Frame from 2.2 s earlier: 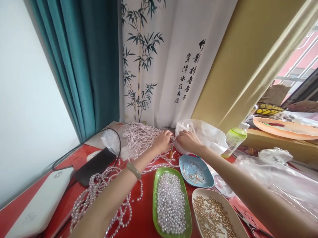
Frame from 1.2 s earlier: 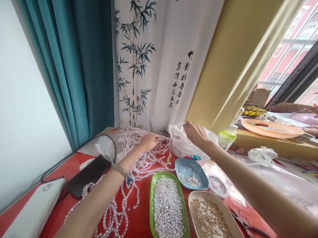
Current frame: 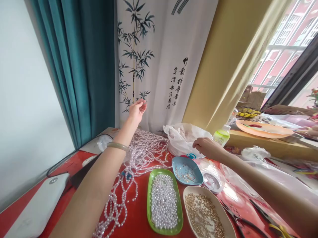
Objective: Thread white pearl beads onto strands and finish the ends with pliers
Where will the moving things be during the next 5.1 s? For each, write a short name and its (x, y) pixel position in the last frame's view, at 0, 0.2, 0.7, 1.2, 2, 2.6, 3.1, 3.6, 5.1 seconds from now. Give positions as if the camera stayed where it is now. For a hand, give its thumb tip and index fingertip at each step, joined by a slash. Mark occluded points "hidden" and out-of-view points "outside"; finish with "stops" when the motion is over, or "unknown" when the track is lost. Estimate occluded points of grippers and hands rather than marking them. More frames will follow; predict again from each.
pale pink pearl strands with yellow tag: (145, 149) (145, 149) (145, 149) (145, 149) (148, 144) (155, 152) (137, 131) (142, 129) (142, 146)
white plastic bag: (186, 141) (185, 141) (196, 140) (192, 140) (192, 140) (196, 139) (193, 140) (196, 143) (196, 143)
left hand: (144, 103)/(144, 100) (168, 117)/(169, 114) (184, 118)/(184, 117) (168, 137)/(169, 136) (167, 155)/(172, 153) (162, 132)/(161, 133) (139, 82)/(141, 84) (146, 61)/(146, 59) (152, 115)/(148, 117)

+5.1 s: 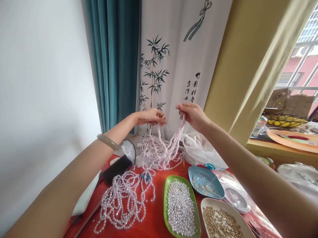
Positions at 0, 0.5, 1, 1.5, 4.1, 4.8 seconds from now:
pale pink pearl strands with yellow tag: (161, 145) (175, 131) (193, 123) (189, 120) (213, 148) (189, 122)
left hand: (168, 124)/(165, 126) (169, 112)/(169, 112) (177, 130)/(176, 136) (185, 153)/(185, 146) (169, 141)/(172, 138) (163, 129)/(163, 130)
right hand: (180, 104)/(178, 108) (208, 57)/(206, 54) (245, 26)/(258, 7) (228, 7)/(234, 1) unknown

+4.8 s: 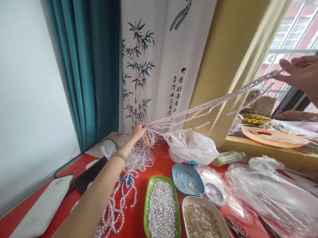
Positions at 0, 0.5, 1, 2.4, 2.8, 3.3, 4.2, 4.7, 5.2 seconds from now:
pale pink pearl strands with yellow tag: (174, 119) (143, 141) (145, 145) (150, 147) (148, 144) (143, 146) (142, 148) (141, 150) (140, 150)
bunch of white pearl strands: (117, 206) (117, 206) (117, 206) (117, 206) (117, 206) (117, 206) (117, 206) (100, 203) (93, 175)
left hand: (148, 127)/(148, 128) (133, 128)/(134, 131) (149, 133)/(149, 134) (157, 133)/(155, 136) (152, 133)/(149, 133) (137, 137)/(137, 135) (100, 159)/(102, 153) (97, 171)/(96, 173) (88, 116)/(83, 120)

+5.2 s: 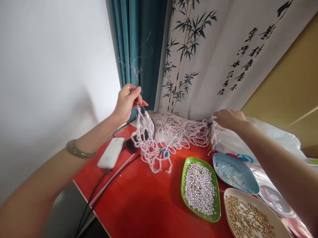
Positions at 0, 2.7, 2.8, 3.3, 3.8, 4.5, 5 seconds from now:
pale pink pearl strands with yellow tag: (183, 131) (224, 183) stops
bunch of white pearl strands: (149, 142) outside outside outside outside (226, 235) (215, 226)
left hand: (143, 88)/(139, 92) (175, 64)/(168, 69) (185, 47)/(178, 55) outside/(299, 48) outside (287, 82)/(259, 90) (254, 89)/(238, 94)

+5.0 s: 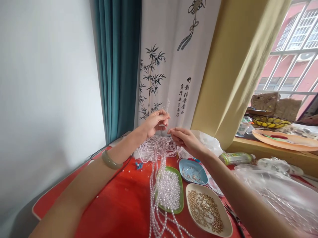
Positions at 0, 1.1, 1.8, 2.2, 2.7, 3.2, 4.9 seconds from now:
bunch of white pearl strands: (159, 185) (153, 184) (161, 188) (160, 186) (159, 188) (160, 187) (165, 161)
left hand: (170, 116)/(166, 118) (167, 112)/(162, 114) (173, 121)/(180, 124) (176, 133)/(177, 136) (172, 138)/(173, 135) (169, 142)/(173, 141) (156, 93)/(161, 90)
right hand: (172, 130)/(168, 135) (160, 134)/(153, 134) (172, 122)/(171, 128) (173, 121)/(171, 125) (174, 123)/(172, 129) (174, 124)/(172, 130) (158, 180)/(154, 178)

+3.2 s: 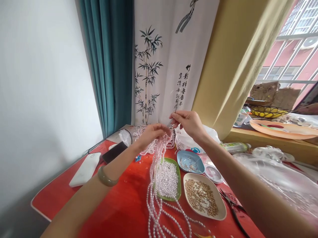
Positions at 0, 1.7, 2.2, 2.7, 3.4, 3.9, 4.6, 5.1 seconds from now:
bunch of white pearl strands: (158, 178) (162, 153) (149, 141) (141, 125) (135, 135) (143, 145) (145, 145) (143, 147)
left hand: (166, 133)/(170, 132) (152, 80)/(157, 77) unknown
right hand: (172, 115)/(170, 121) (155, 171)/(152, 170) (183, 187)/(175, 187) (189, 166)/(186, 167) (164, 124)/(164, 125) (150, 126)/(151, 126) (156, 125)/(156, 128) (154, 133)/(152, 135)

